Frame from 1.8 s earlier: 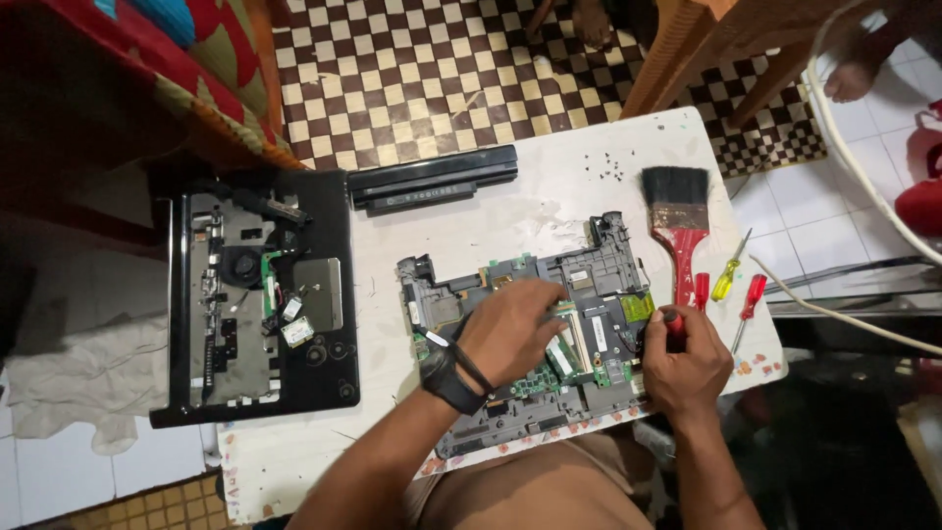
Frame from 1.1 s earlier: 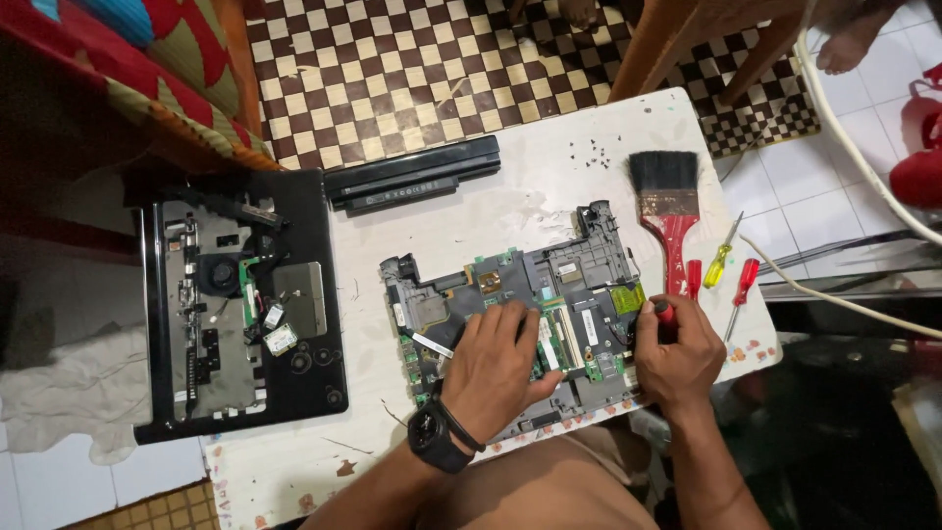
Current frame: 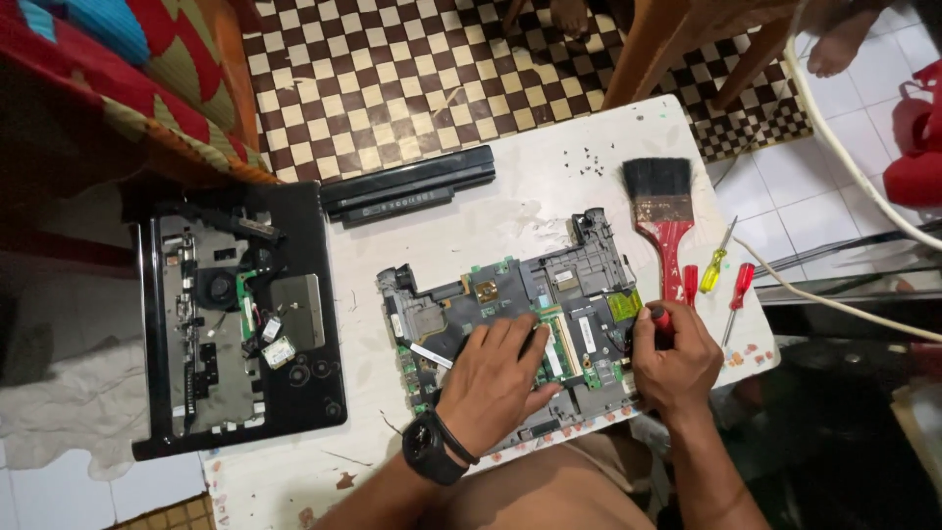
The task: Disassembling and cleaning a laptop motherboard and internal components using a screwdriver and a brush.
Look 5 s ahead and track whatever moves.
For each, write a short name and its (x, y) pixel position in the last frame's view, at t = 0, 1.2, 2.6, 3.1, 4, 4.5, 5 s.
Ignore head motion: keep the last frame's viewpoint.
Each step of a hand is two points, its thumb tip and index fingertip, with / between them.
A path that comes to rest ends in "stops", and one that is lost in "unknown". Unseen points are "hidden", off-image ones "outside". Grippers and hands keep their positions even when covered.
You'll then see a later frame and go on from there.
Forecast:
left hand: (559, 386)/(542, 328) (548, 386)/(544, 323) (548, 384)/(540, 336) (551, 382)/(542, 337) (557, 376)/(538, 323) (560, 401)/(543, 352) (558, 396)/(544, 351)

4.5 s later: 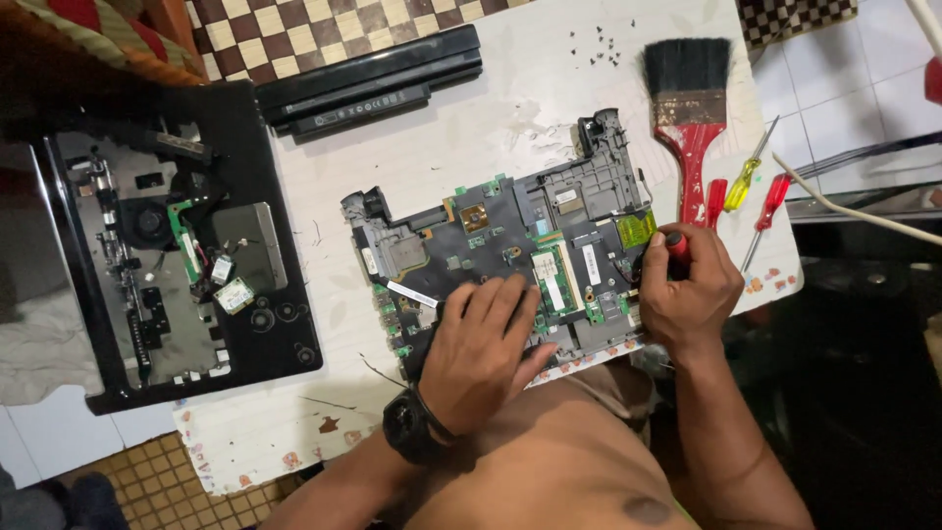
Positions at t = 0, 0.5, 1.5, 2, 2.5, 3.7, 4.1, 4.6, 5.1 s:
left hand: (556, 344)/(537, 289) (554, 337)/(538, 288) (556, 332)/(540, 283) (560, 323)/(535, 264) (552, 308)/(535, 258) (556, 307)/(538, 258) (557, 304)/(537, 256) (560, 304)/(541, 256) (548, 297)/(536, 255)

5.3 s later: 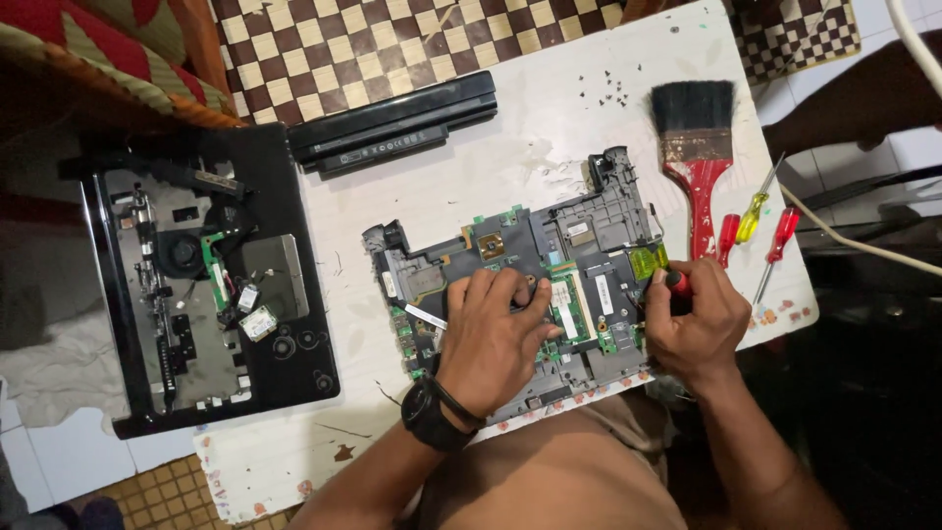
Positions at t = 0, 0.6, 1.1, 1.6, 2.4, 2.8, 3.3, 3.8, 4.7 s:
small wireless card with white label: (258, 322) (258, 322) (258, 322) (258, 322) (258, 322) (258, 322) (256, 322) (274, 346) (488, 370)
left hand: (558, 326)/(548, 289) (487, 342)/(482, 307) (393, 418)/(379, 402) (436, 416)/(410, 397) (311, 412)/(280, 398) (275, 393)/(249, 378) (267, 330)/(233, 319) (275, 353)/(260, 354) (492, 390)/(481, 371)

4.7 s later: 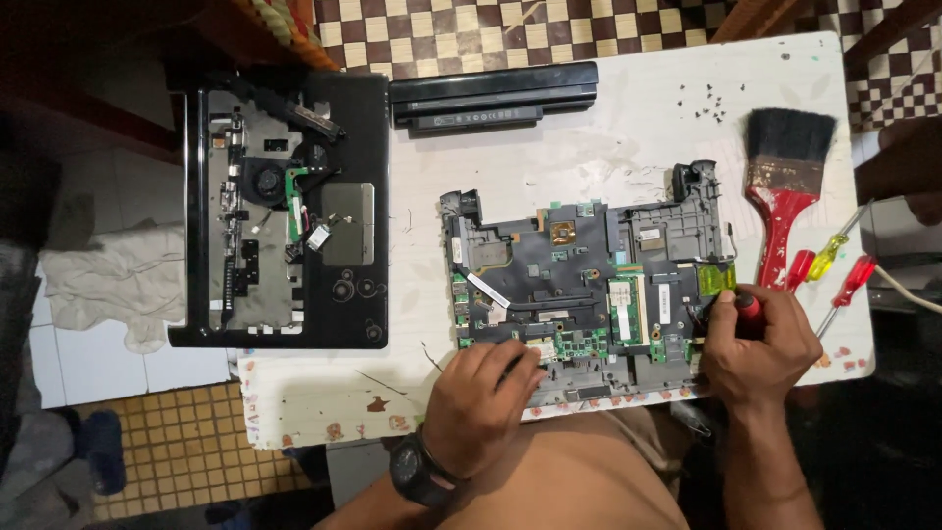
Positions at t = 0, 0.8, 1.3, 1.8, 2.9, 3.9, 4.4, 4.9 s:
left hand: (542, 369)/(535, 348) (539, 361)/(536, 338) (539, 358)/(535, 339) (540, 355)/(532, 331) (537, 344)/(533, 326) (538, 334)/(531, 315) (542, 337)/(531, 317) (539, 336)/(535, 322)

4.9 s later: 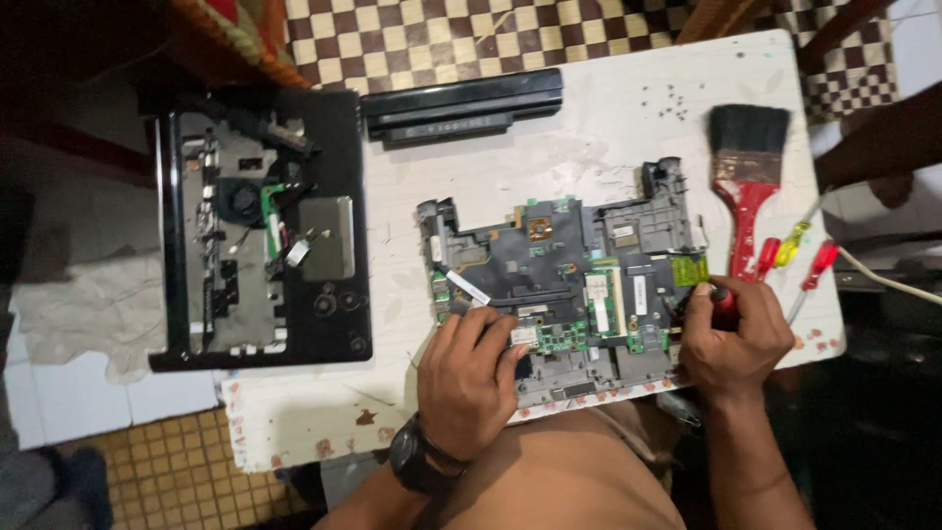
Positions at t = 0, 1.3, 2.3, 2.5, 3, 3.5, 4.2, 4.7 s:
screwdriver with red and black handle: (723, 302) (767, 112) (729, 96) (722, 100) (731, 160) (678, 331) (666, 381) (646, 398)
tiny black screw: hidden hidden (651, 98) (649, 100) (603, 202) (547, 325) (535, 360) (530, 357)
left hand: (520, 340)/(515, 326) (528, 352)/(517, 324) (531, 359)/(516, 325) (531, 360)/(516, 325) (505, 359)/(495, 333) (544, 356)/(536, 322) (526, 357)/(538, 356) (520, 357)/(535, 353)
right hand: (712, 285)/(713, 282) (771, 112)/(772, 103) (721, 92)/(723, 83) (716, 96)/(719, 88) (735, 163)/(726, 148) (717, 347)/(686, 309) (701, 402)/(677, 358) (670, 426)/(660, 377)

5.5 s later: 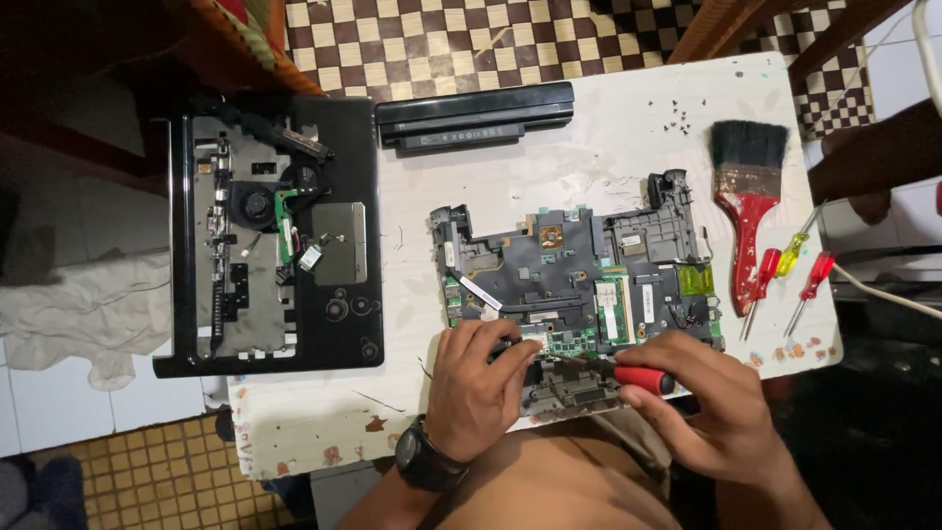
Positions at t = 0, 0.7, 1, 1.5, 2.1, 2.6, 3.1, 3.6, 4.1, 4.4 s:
screwdriver with red and black handle: (618, 372) (598, 370) (590, 368) (582, 375) (578, 377) (577, 380) (575, 383) (574, 386) (566, 391) hidden
left hand: (518, 356)/(533, 343) (566, 375)/(549, 345) (568, 366)/(558, 351) (578, 394)/(562, 342) (555, 363)/(559, 329) (556, 366)/(556, 323) (543, 383)/(559, 323) (497, 364)/(531, 334) (531, 357)/(531, 336) (525, 357)/(532, 336)
right hand: (626, 394)/(623, 360) (568, 379)/(632, 381) (563, 403)/(597, 356) (561, 409)/(614, 378) (579, 415)/(577, 359) (579, 413)/(564, 369) (577, 393)/(576, 374) (586, 387)/(578, 372) (560, 389)/(581, 378) (563, 401)/(567, 378)

